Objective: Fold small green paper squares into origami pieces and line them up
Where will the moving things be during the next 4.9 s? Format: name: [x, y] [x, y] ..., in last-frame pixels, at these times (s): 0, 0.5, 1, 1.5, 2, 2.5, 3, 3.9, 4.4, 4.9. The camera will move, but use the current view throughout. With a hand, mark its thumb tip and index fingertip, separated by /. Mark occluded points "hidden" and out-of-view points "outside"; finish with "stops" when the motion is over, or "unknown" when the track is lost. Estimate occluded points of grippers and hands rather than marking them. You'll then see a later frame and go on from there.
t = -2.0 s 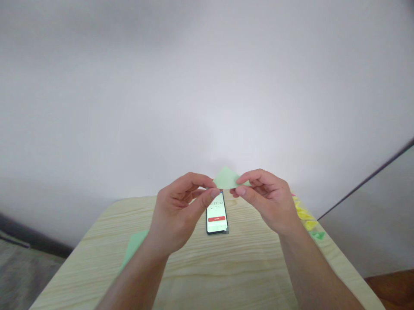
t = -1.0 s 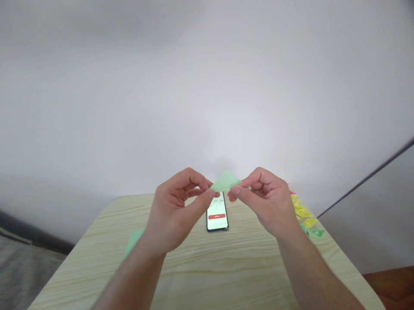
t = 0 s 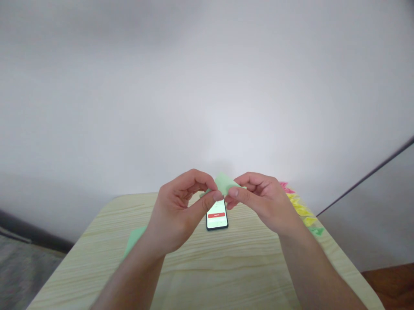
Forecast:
folded light green origami paper: [224, 183] [226, 181] [232, 180] [237, 178] [232, 179] [223, 181] [223, 179] stops
left hand: [220, 196]/[216, 191] [224, 200]/[216, 175] [224, 195]/[225, 198] [222, 195]/[219, 197] [220, 193]/[214, 199] [221, 192]/[221, 197] [223, 190]/[221, 194] [213, 181]/[214, 195] [213, 180]/[213, 187] [217, 184]/[215, 191]
right hand: [231, 192]/[228, 188] [236, 188]/[238, 194] [231, 193]/[230, 190] [234, 191]/[232, 192] [234, 190]/[230, 195] [231, 194]/[230, 197] [235, 186]/[233, 195] [239, 181]/[236, 187] [240, 180]/[238, 188] [236, 185]/[236, 187]

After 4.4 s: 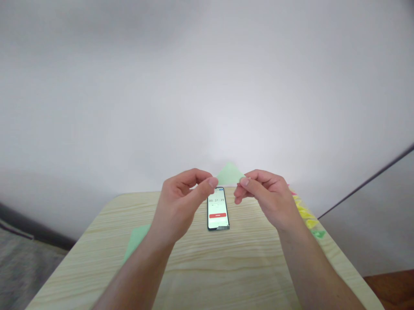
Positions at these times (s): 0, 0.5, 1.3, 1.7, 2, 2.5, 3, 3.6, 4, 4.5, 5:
folded light green origami paper: [230, 176] [229, 176] [224, 184] [224, 189] [226, 188] [230, 185] [230, 188] [229, 186] [228, 185] [225, 189] [223, 193]
left hand: [216, 179]/[216, 186] [220, 182]/[218, 190] [219, 182]/[219, 173] [217, 182]/[218, 181] [218, 183]/[221, 183] [219, 189]/[222, 184] [221, 190]/[223, 186] [221, 186]/[220, 185] [224, 187]/[222, 183] [223, 183]/[222, 179] [223, 183]/[226, 179]
right hand: [242, 179]/[241, 187] [239, 183]/[238, 186] [238, 184]/[236, 196] [231, 201]/[232, 176] [234, 193]/[234, 178] [236, 191]/[234, 169] [235, 190]/[232, 171] [237, 190]/[233, 170] [237, 185]/[232, 178] [235, 188]/[226, 196] [232, 193]/[227, 202]

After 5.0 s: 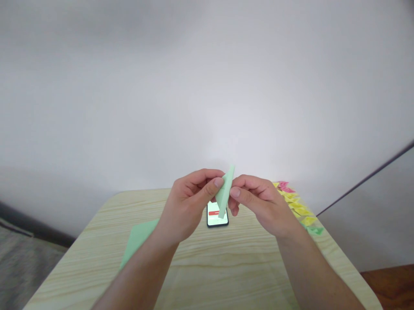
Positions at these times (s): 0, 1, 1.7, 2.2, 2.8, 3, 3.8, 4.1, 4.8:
folded light green origami paper: [224, 191] [223, 191] [224, 191] [225, 193] [235, 191] [239, 192] [236, 196] [228, 191] [226, 185]
left hand: [224, 181]/[227, 178] [222, 180]/[220, 180] [221, 180]/[219, 180] [223, 184]/[222, 182] [226, 192]/[228, 178] [231, 198]/[232, 183] [230, 195]/[232, 188] [223, 184]/[224, 183] [225, 185]/[223, 169]
right hand: [233, 191]/[228, 199] [230, 189]/[226, 197] [230, 189]/[227, 191] [227, 188]/[230, 194] [229, 186]/[228, 192] [225, 194]/[230, 198] [228, 196]/[230, 186] [238, 185]/[232, 182] [230, 189]/[229, 188]

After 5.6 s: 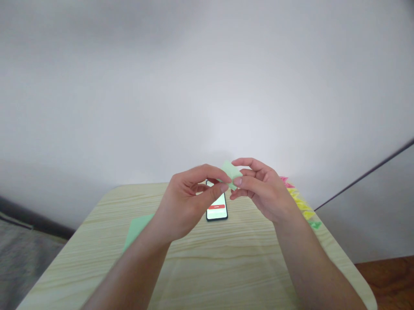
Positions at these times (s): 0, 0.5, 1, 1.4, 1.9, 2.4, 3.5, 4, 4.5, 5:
folded light green origami paper: [230, 173] [233, 177] [228, 181] [228, 185] [224, 182] [226, 178] [230, 177] [228, 176] [229, 185] [229, 185]
left hand: [228, 186]/[231, 184] [225, 183]/[228, 177] [227, 178]/[224, 179] [226, 180]/[228, 185] [225, 175]/[224, 180] [223, 174]/[224, 178] [225, 178]/[224, 184] [221, 177]/[220, 176] [224, 185]/[227, 187] [225, 187]/[228, 190]
right hand: [234, 182]/[233, 164] [241, 174]/[235, 165] [234, 184]/[234, 180] [232, 184]/[237, 185] [232, 184]/[233, 192] [233, 185]/[233, 189] [239, 178]/[239, 184] [233, 182]/[233, 183] stops

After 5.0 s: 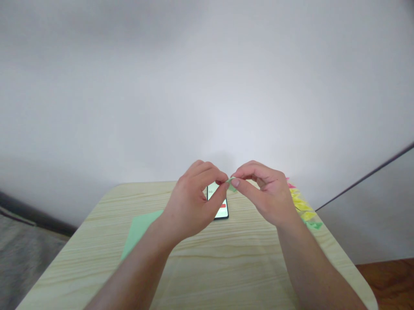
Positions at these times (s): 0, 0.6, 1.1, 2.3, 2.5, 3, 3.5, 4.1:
folded light green origami paper: [232, 184] [231, 187] [232, 186] [228, 173] [227, 175] [233, 195] [229, 235] [230, 254]
left hand: [227, 186]/[230, 189] [226, 188]/[229, 191] [227, 181]/[224, 187] [222, 171]/[215, 181] [221, 172]/[215, 181] [229, 199]/[233, 193] [223, 241]/[224, 236] [223, 262]/[224, 255]
right hand: [234, 181]/[233, 180] [236, 181]/[235, 183] [236, 177]/[237, 178] [225, 186]/[226, 193] [228, 179]/[226, 180] [240, 197]/[245, 195] [232, 233]/[232, 231] [240, 264]/[231, 255]

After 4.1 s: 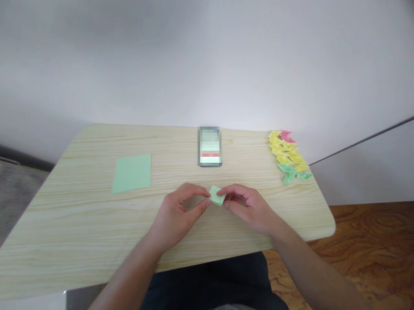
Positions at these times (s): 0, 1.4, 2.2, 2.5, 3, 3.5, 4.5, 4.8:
folded light green origami paper: [217, 195] [217, 207] stops
left hand: [209, 202]/[211, 196] [208, 212]/[211, 212] [205, 208]/[205, 209] [208, 205]/[208, 206] [210, 203]/[208, 205] [210, 204]/[208, 206] [205, 204]/[206, 204] [205, 204]/[207, 200]
right hand: [226, 204]/[218, 196] [225, 209]/[223, 208] [222, 201]/[227, 206] [223, 205]/[225, 206] [224, 203]/[227, 205] [225, 203]/[228, 205] [227, 207]/[216, 199] [227, 205]/[217, 199]

